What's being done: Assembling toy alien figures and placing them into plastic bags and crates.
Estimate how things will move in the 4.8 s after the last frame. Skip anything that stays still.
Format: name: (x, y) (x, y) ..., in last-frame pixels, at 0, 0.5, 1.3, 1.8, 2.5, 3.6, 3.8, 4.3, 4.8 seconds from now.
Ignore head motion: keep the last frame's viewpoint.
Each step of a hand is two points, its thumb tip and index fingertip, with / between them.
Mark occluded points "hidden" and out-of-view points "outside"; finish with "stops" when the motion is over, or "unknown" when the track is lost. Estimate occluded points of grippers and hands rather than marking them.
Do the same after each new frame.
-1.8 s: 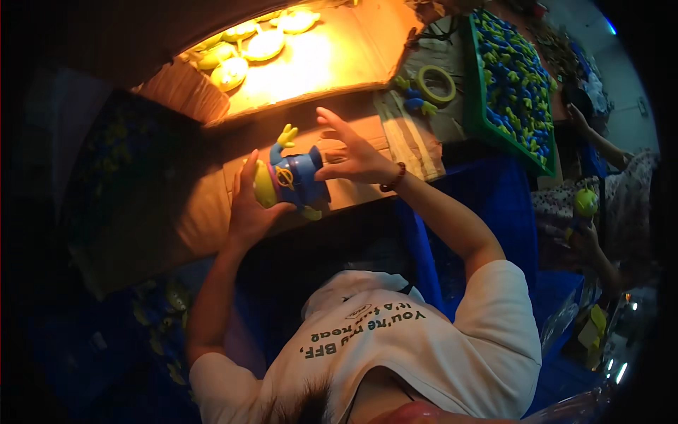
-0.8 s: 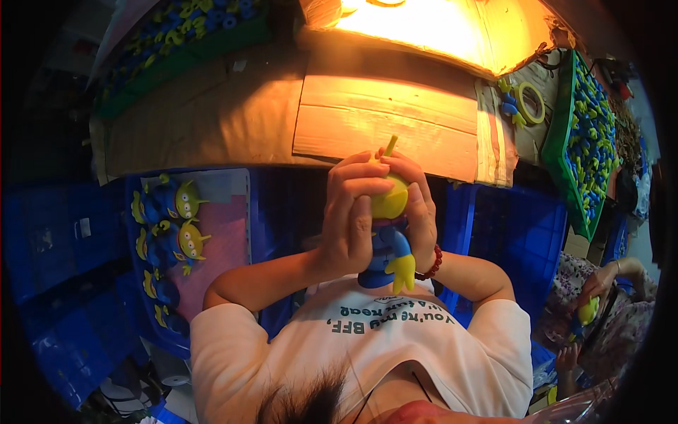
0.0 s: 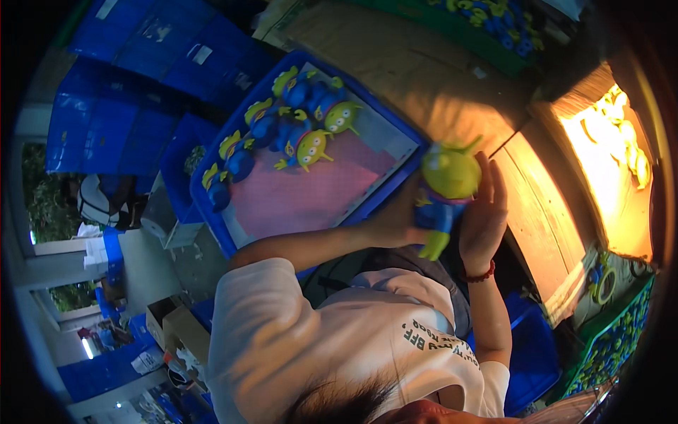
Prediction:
assembled green and blue alien toy: (445, 196) (262, 194) (279, 166) stops
blue toy body shell with purple collar: hidden hidden hidden hidden hidden (533, 372) (574, 326) (551, 240) (544, 239)
left hand: (435, 246)/(439, 173) (253, 206)/(268, 178) (262, 163)/(275, 142) (510, 204)/(538, 207) (535, 223)/(550, 211) (533, 246)/(555, 232) (543, 271)/(565, 240) (530, 229)/(556, 180) (514, 240)/(562, 217)
right hand: (506, 210)/(493, 165) (486, 224)/(484, 207) (494, 275)/(494, 262) (488, 342)/(492, 335) (446, 317)/(454, 314) (510, 378)/(547, 362) (546, 338)/(588, 313) (533, 281)/(575, 254) (531, 271)/(553, 259)

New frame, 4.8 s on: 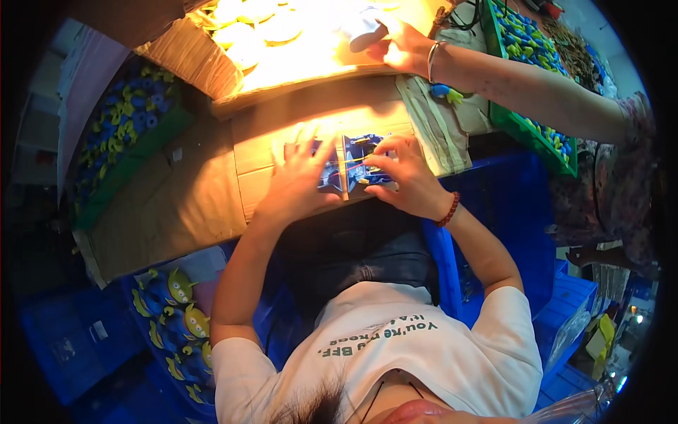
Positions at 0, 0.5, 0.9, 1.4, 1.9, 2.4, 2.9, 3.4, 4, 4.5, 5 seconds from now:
left hand: (333, 200)/(332, 133) (356, 195)/(362, 138) (347, 182)/(343, 131) (349, 171)/(355, 163) (351, 165)/(347, 168) (351, 164)/(348, 167) (350, 165)/(349, 167) (357, 163)/(353, 160) (357, 164)/(360, 156) (269, 161)/(264, 146) (192, 142)/(191, 131)
right hand: (374, 193)/(369, 166) (373, 192)/(368, 184) (398, 195)/(399, 180) (373, 150)/(370, 152) (367, 168)/(371, 167) (362, 167)/(364, 159) (376, 160)/(372, 153) (372, 161)/(367, 156) (368, 165)/(370, 162) (292, 41)/(289, 32) (458, 109)/(453, 86)

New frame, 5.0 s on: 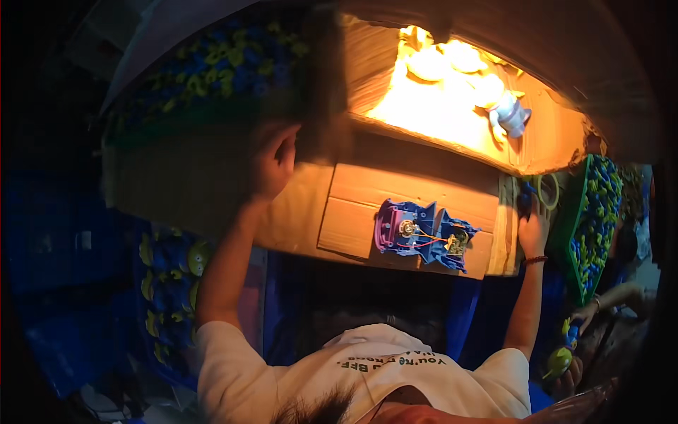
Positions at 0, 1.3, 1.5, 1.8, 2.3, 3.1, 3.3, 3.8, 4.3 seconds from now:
blue toy arm with spread green fingers: (525, 201) (421, 190) (393, 194) hidden hidden hidden (404, 186) (406, 184) (408, 181)
blue toy arm with curled green hand: hidden (325, 245) (370, 298) (387, 278) (388, 259) (390, 256) (389, 257) (390, 255) (386, 260)
left hand: (293, 139)/(297, 128) (299, 215)/(309, 187) (357, 288)/(379, 269) (386, 276)/(394, 264) (386, 257)/(394, 257) (380, 233)/(389, 245) (377, 237)/(377, 242) (385, 240)/(369, 216) (351, 194)/(346, 174)
right hand: (528, 216)/(534, 194) (425, 193)/(414, 182) (406, 195)/(387, 184) (412, 201)/(382, 186) (413, 200)/(384, 186) (412, 193)/(395, 184) (421, 191)/(403, 178) (417, 198)/(394, 183) (411, 58)/(418, 41)

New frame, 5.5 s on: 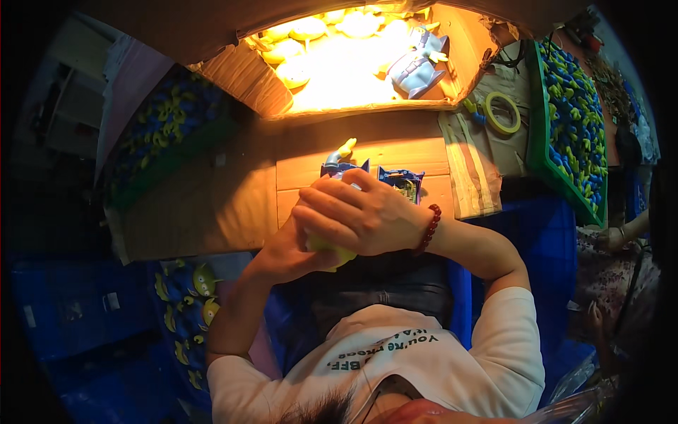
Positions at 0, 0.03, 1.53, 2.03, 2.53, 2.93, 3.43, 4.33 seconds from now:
blue toy body shell with purple collar: (378, 180) (378, 180) hidden (359, 191) (375, 191) (385, 190) (383, 188) (341, 192)
green three-eyed alien head: (331, 248) (329, 252) (309, 184) (313, 181) (320, 179) (307, 181) (309, 187) (316, 185)
left hand: (335, 253)/(323, 180) (337, 249)/(323, 180) (319, 183)/(308, 162) (325, 185)/(309, 156) (347, 198)/(337, 156) (363, 194)/(366, 187) (362, 191)/(362, 188) (317, 174)/(315, 157)

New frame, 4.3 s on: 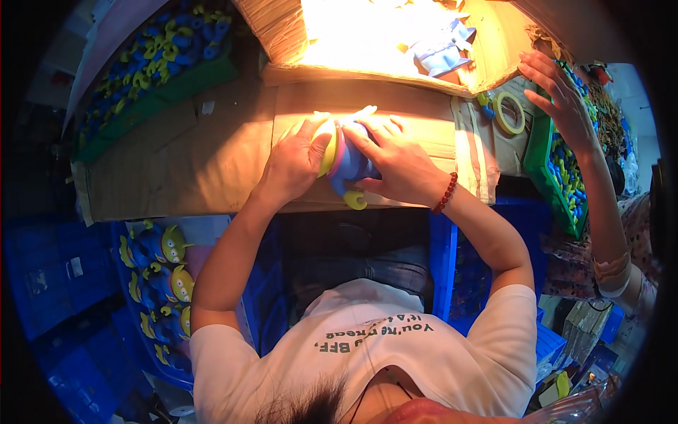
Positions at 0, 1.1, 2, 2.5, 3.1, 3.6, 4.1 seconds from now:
left hand: (328, 135)/(325, 117) (337, 172)/(332, 120) (334, 175)/(335, 123) (344, 174)/(338, 119) (346, 187)/(337, 129) (337, 177)/(336, 126) (331, 176)/(333, 123)
right hand: (359, 184)/(346, 131) (364, 183)/(358, 132) (535, 53)/(539, 37) (393, 173)/(391, 133) (362, 195)/(368, 141) (358, 188)/(362, 144) (353, 182)/(357, 132)

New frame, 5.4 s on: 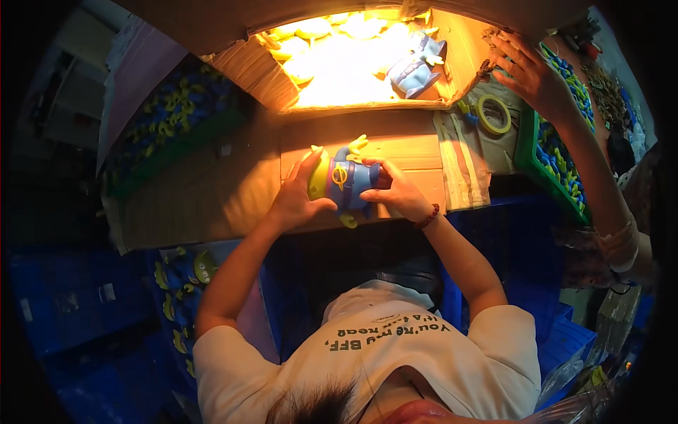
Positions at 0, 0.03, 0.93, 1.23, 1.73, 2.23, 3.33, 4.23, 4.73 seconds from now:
blue toy body shell with purple collar: (352, 182) (352, 185) (353, 196) (365, 200) (373, 215) (376, 193) (387, 213) (220, 256) (210, 276)
blue toy arm with spread green fingers: (353, 147) (354, 149) hidden hidden hidden hidden (394, 230) hidden hidden
green three-eyed alien head: (319, 176) (319, 178) (338, 159) (353, 159) (361, 176) (373, 149) (388, 174) (202, 236) (186, 263)
left hand: (336, 206)/(321, 151) (336, 208)/(320, 153) (321, 176)/(349, 170) (345, 179)/(355, 171) (358, 211)/(361, 192) (367, 171)/(364, 166) (394, 229)/(376, 182) (225, 262)/(218, 249) (208, 276)/(206, 268)
right hand: (362, 197)/(362, 163) (363, 200)/(362, 165) (363, 230)/(371, 190) (365, 183)/(359, 154) (376, 211)/(362, 174) (386, 170)/(374, 159) (421, 172)/(398, 156) (503, 36)/(493, 31) (505, 46)/(511, 40)

